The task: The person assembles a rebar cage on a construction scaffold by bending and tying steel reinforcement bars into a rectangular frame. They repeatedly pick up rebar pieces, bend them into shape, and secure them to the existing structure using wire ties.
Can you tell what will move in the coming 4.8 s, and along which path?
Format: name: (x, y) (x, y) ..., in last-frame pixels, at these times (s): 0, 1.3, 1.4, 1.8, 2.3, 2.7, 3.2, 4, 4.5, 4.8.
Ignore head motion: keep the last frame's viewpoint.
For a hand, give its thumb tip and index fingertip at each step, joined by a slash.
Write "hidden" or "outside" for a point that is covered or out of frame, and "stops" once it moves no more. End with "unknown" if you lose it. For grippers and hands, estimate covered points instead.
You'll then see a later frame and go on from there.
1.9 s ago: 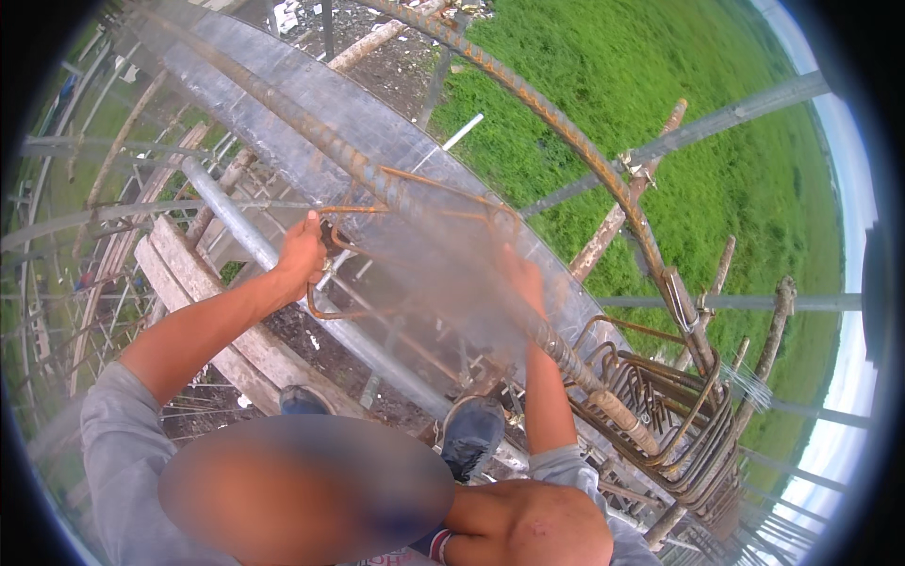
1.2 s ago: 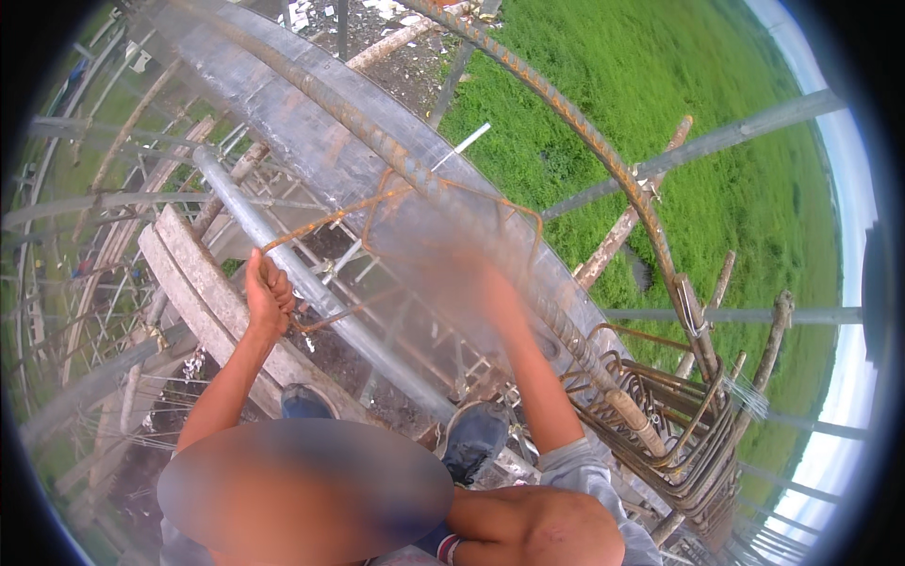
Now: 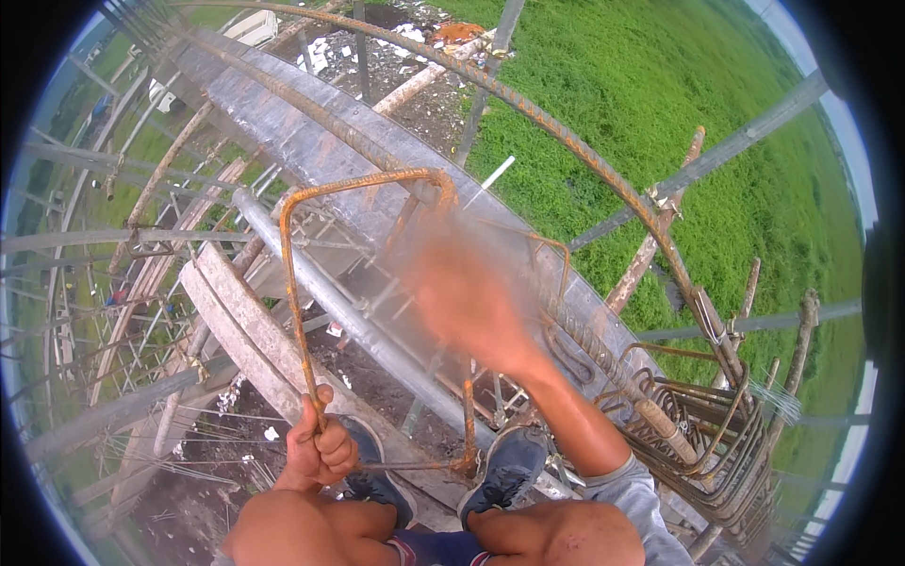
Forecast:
rusty rectangular rebar stirrup: (379, 323) (411, 174) (421, 152) (370, 156) (444, 182) (409, 157) (370, 109) (380, 124) stops
rusty rectangular rebar stirrup: (488, 269) (488, 269) (488, 269) (488, 269) (488, 269) (488, 269) (486, 271) (488, 285) (408, 370) (355, 349)
left hand: (298, 396)/(326, 397) (337, 196)/(362, 224) (348, 138)/(370, 171) (405, 100)/(386, 100) (538, 77)/(527, 60) (519, 70)/(507, 56) (452, 41)/(465, 20) (406, 296)/(392, 254) (301, 419)/(250, 394) (224, 365)/(225, 349)
right hand: (415, 297)/(423, 277) (511, 213)/(502, 176) (505, 205)/(499, 176) (423, 231)/(400, 229) (415, 284)/(397, 305) (470, 313)/(477, 289) (538, 268)/(550, 263) (578, 275)/(568, 274) (494, 296)/(480, 297) (460, 313)/(447, 357)

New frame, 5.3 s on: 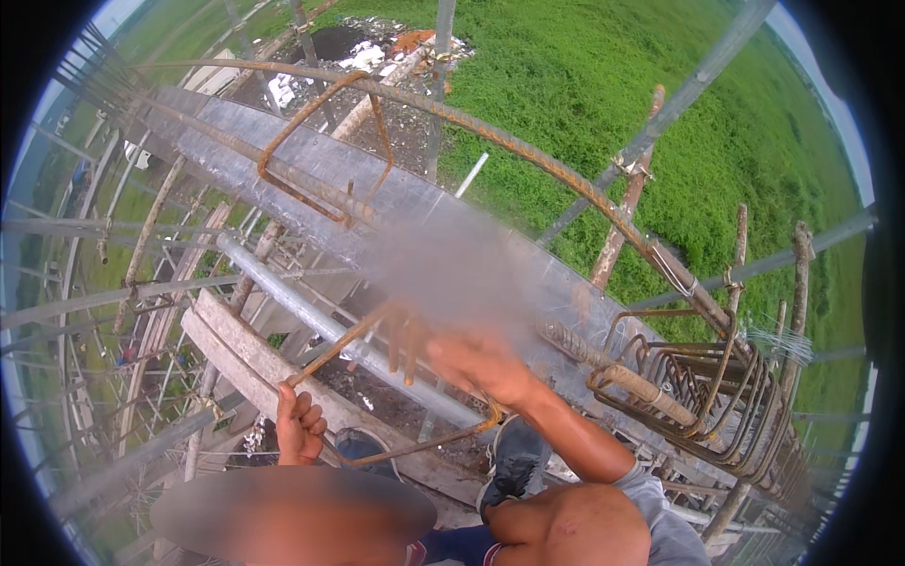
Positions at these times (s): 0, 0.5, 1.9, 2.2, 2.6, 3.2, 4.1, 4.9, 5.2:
rusty rectangular rebar stirrup: (393, 385) (402, 359) (395, 314) (361, 320) (362, 290) (401, 251) (401, 276) (409, 261) (430, 212)
left hand: (278, 383)/(293, 383) (272, 379)/(291, 387) (241, 366)/(263, 395) (164, 335)/(167, 363) (182, 283)/(188, 310) (227, 284)/(251, 314) (220, 286)/(241, 310) (249, 331)/(276, 357) (274, 288)/(307, 326)
right hand: (427, 343)/(430, 363) (455, 320)/(434, 301) (658, 196)/(628, 242) (654, 194)/(627, 241) (650, 194)/(625, 239) (653, 198)/(617, 219) (514, 229)/(471, 213) (702, 243)/(667, 256) (692, 235)/(662, 253)

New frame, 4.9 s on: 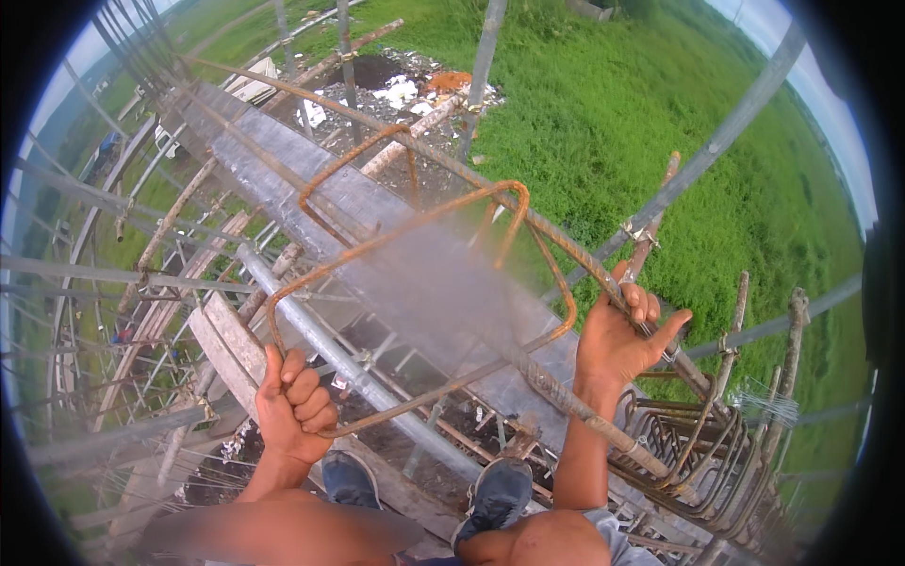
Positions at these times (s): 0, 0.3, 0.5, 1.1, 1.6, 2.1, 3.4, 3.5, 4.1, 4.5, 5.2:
rusty rectangular rebar stirrup: (421, 304) (446, 262) (441, 256) (452, 260) (423, 238) (471, 250) (486, 263) stops
dark steel rebar bending tool: hidden hidden hidden hidden hidden hidden (378, 407) (343, 380) (451, 226) (435, 440) (574, 488)
left hand: (267, 343)/(289, 371) (296, 309)/(322, 348) (290, 290)/(317, 330) (322, 321)/(359, 361) (351, 210)/(366, 270) (491, 216)/(485, 243) (368, 451)/(361, 446) (327, 439)/(313, 445) (335, 330)/(311, 300) (371, 439)/(376, 417) (632, 445)/(627, 429)
right hand: (690, 312)/(655, 322) (682, 304)/(651, 320) (678, 300)/(650, 321) (672, 295)/(651, 319) (673, 305)/(648, 321) (525, 369)/(536, 358) (434, 445)/(427, 430) (459, 452)/(452, 434) outside/(639, 522) (520, 489)/(524, 434) (571, 523)/(573, 516)

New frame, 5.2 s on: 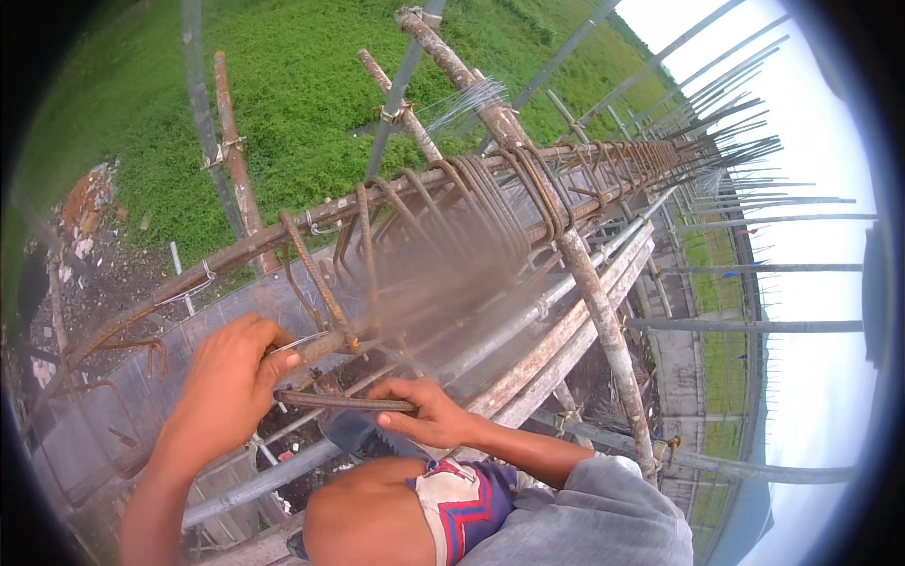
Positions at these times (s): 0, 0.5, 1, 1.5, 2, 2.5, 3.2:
dark steel rebar bending tool: (346, 403) (628, 234) (609, 209) (605, 213) (604, 213) (619, 182) (612, 247)
right hand: (383, 424)/(382, 413) (628, 243)/(630, 257) (591, 219)/(592, 218) (586, 220)/(585, 219) (584, 223)/(583, 223) (624, 198)/(630, 205) (605, 259)/(609, 266)

